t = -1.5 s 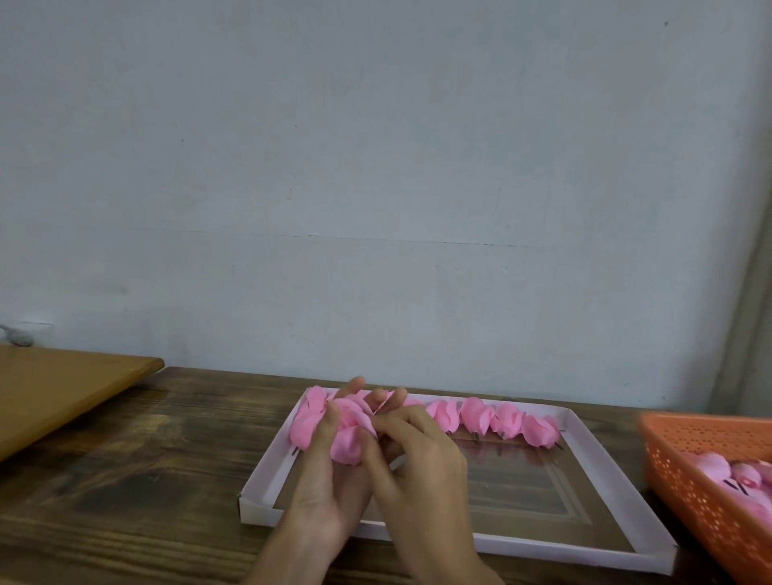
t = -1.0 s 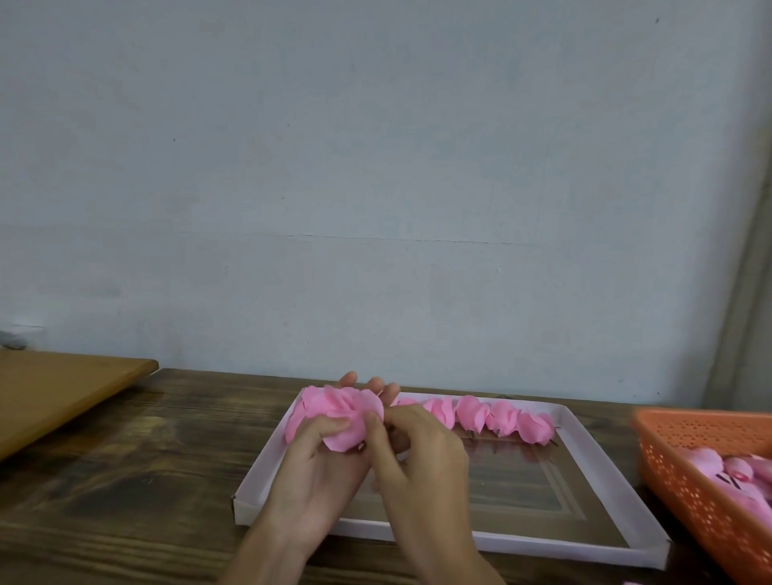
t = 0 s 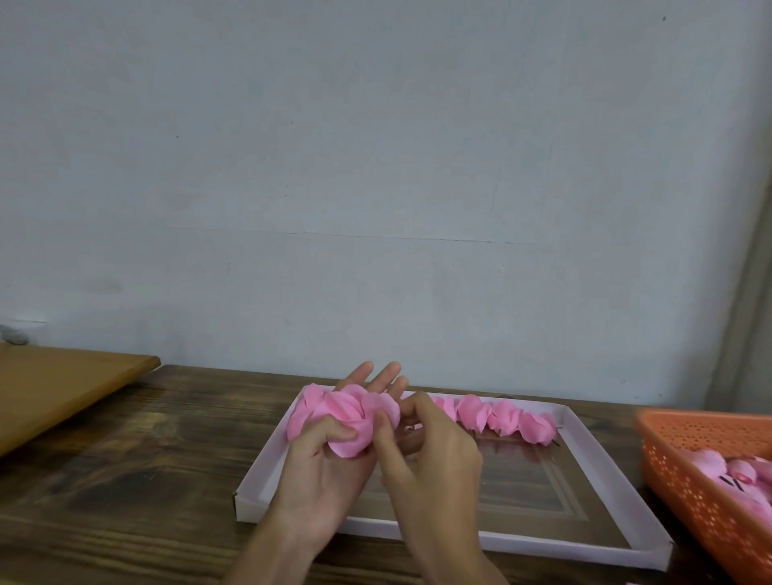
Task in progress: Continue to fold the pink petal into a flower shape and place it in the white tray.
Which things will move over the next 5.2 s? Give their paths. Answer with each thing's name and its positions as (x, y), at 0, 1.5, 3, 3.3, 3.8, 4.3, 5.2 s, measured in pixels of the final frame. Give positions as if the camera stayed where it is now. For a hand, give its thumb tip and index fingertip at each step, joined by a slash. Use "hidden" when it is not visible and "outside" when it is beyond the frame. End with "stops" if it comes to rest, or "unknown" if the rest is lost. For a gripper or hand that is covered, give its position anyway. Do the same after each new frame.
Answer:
pink foam rose: (353, 420) (348, 412) (366, 435) (356, 433) (348, 442) (344, 433) (322, 419)
left hand: (367, 428)/(390, 367) (388, 415)/(387, 373) (389, 445)/(398, 447) (402, 425)/(380, 447) (353, 371)/(342, 420) (335, 366)/(330, 421) (369, 392)/(347, 400)
right hand: (372, 413)/(385, 431) (363, 426)/(373, 421) (379, 449)/(354, 429) (387, 415)/(372, 389) (351, 463)/(347, 437) (333, 441)/(337, 439) (390, 408)/(375, 406)

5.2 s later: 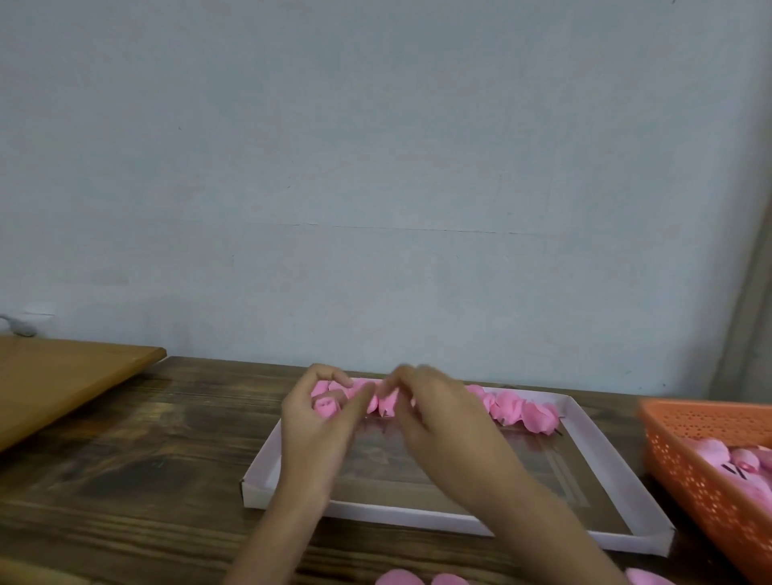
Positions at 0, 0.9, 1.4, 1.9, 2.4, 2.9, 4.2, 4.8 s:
pink foam rose: (327, 408) (347, 427) (348, 408) (347, 421) (344, 419) (346, 414) (329, 420) (341, 419)
left hand: (373, 382)/(351, 389) (333, 365)/(347, 394) (395, 387)/(409, 391) (385, 375)/(383, 419) (378, 368)/(367, 417) (380, 367)/(386, 403) (346, 417)/(337, 393) (469, 567)/(459, 519)
right hand: (394, 397)/(379, 395) (337, 448)/(344, 416) (358, 398)/(334, 408) (354, 409)/(336, 419) (352, 418)/(344, 440) (349, 424)/(345, 417) (517, 324)/(521, 340) (694, 474)/(661, 437)

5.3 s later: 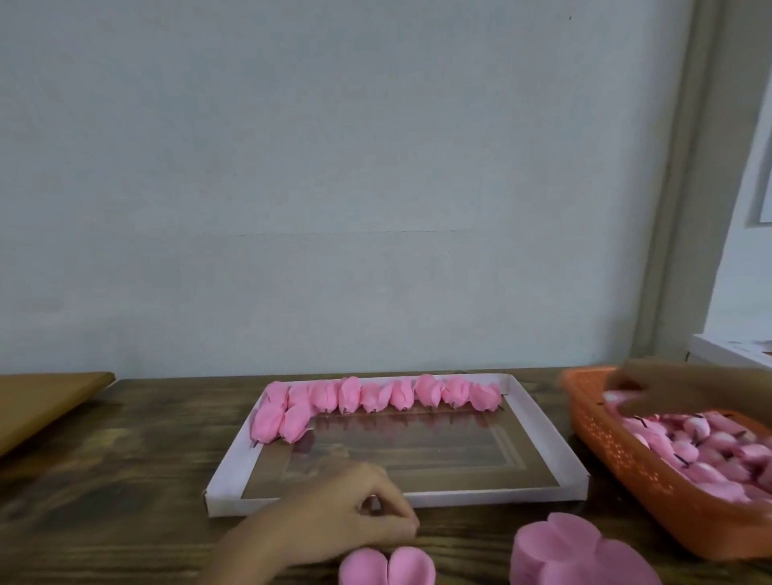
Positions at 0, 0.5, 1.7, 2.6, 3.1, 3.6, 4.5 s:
pink five-lobed petal piece: (387, 569) (387, 569) (353, 434) (357, 428) (359, 424) (368, 442) (354, 437)
pink bud with short stem: (622, 398) (598, 369) (374, 391) (373, 396) (365, 414) (363, 414) (351, 409)
left hand: (424, 529)/(421, 522) (421, 561)/(416, 546) (333, 402)/(329, 411) (349, 411)/(334, 397) (349, 410)/(338, 399) (357, 407)/(361, 399) (355, 408)/(347, 387)
right hand: (616, 406)/(614, 404) (587, 383)/(601, 390) (364, 381)/(357, 400) (358, 400)/(372, 405) (346, 430)/(363, 418) (336, 436)/(372, 418) (340, 431)/(347, 406)

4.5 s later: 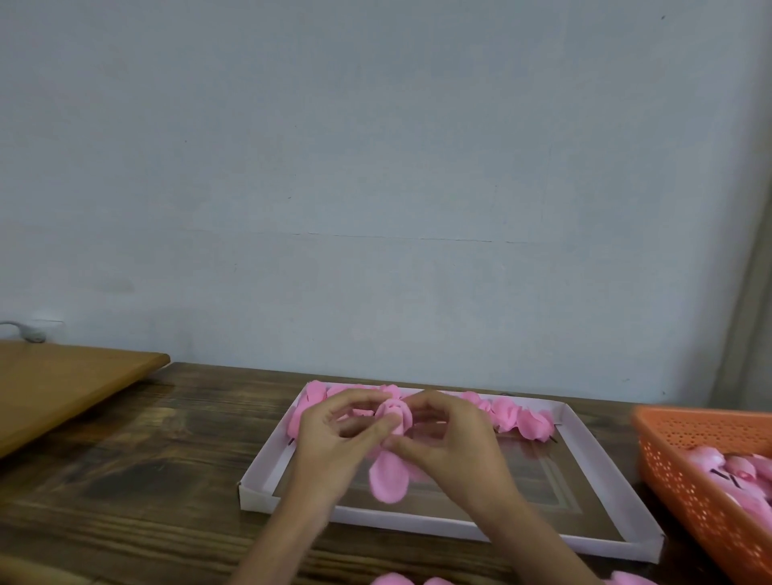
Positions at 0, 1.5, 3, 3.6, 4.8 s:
pink five-lobed petal piece: (391, 449) (395, 455) (392, 435) (402, 419) (431, 394)
pink bud with short stem: (393, 419) (404, 418) (397, 407) (418, 402) (451, 384)
left hand: (397, 418)/(390, 394) (381, 404)/(389, 397) (389, 404)/(387, 394) (379, 413)/(384, 412) (413, 452)/(411, 398)
right hand: (380, 440)/(388, 415) (385, 434)/(396, 399) (390, 419)/(379, 394) (406, 415)/(407, 401) (441, 383)/(436, 384)

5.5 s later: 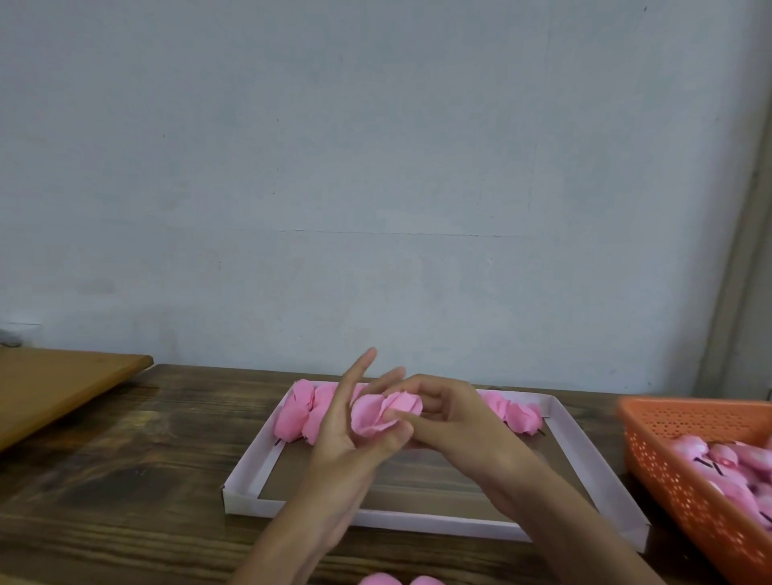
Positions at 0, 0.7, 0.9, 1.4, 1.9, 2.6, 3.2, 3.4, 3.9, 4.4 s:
pink five-lobed petal piece: (384, 413) (377, 435) (364, 431) (368, 432) (373, 436) (380, 443) (376, 446) (382, 453) (380, 456) (378, 460)
pink bud with short stem: (399, 406) (378, 431) (363, 427) (368, 429) (373, 431) (381, 438) (376, 440) (376, 436) (379, 445) (374, 443)
left hand: (419, 427)/(386, 355) (419, 454)/(407, 434) (411, 437)/(402, 438) (417, 435)/(410, 430) (427, 448)/(400, 445) (435, 459)/(410, 464) (441, 473)/(420, 468) (410, 424)/(412, 450) (380, 391)/(412, 447) (367, 392)/(406, 455)
right hand: (388, 419)/(376, 405) (376, 441)/(380, 411) (373, 432)/(363, 419) (387, 423)/(369, 423) (401, 427)/(393, 408) (406, 443)/(408, 449) (412, 459)/(397, 449) (390, 473)/(394, 452) (392, 458)/(389, 434) (382, 492)/(385, 460)

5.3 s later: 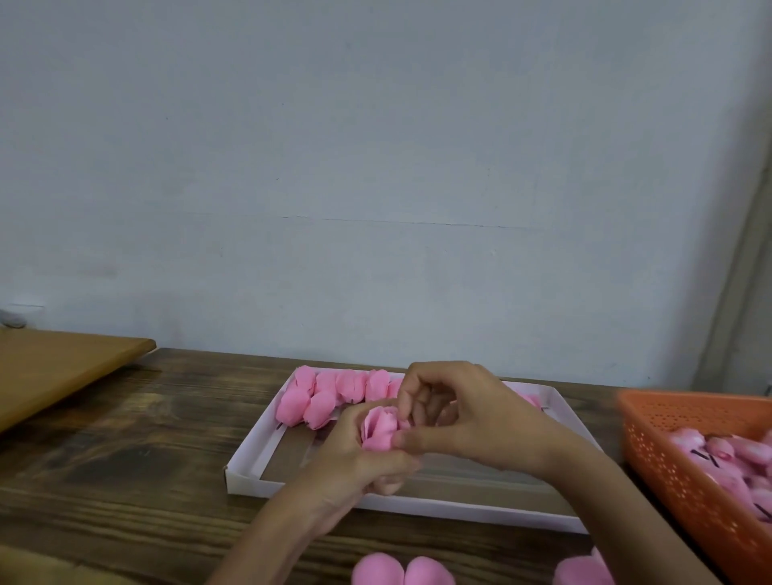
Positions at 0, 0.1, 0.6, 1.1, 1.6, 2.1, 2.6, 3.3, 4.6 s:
pink five-lobed petal piece: (382, 429) (385, 431) (379, 428) (375, 433) (366, 425) (355, 426) (347, 419) (338, 411) (333, 398)
pink bud with short stem: (384, 425) (386, 426) (379, 426) (375, 431) (366, 423) hidden hidden hidden (330, 394)
left hand: (426, 472)/(415, 442) (438, 464)/(418, 441) (432, 448)/(426, 422) (424, 448)/(416, 440) (409, 433)/(399, 432) (370, 373)/(382, 385) (386, 379)/(389, 408) (376, 369)/(361, 401) (389, 378)/(372, 398)
right hand: (395, 443)/(406, 421) (396, 441)/(397, 413) (397, 441)/(382, 418) (389, 449)/(374, 431) (378, 436)/(356, 419) (345, 441)/(348, 416) (345, 403)/(321, 414) (341, 429)/(338, 405) (343, 412)/(329, 397)

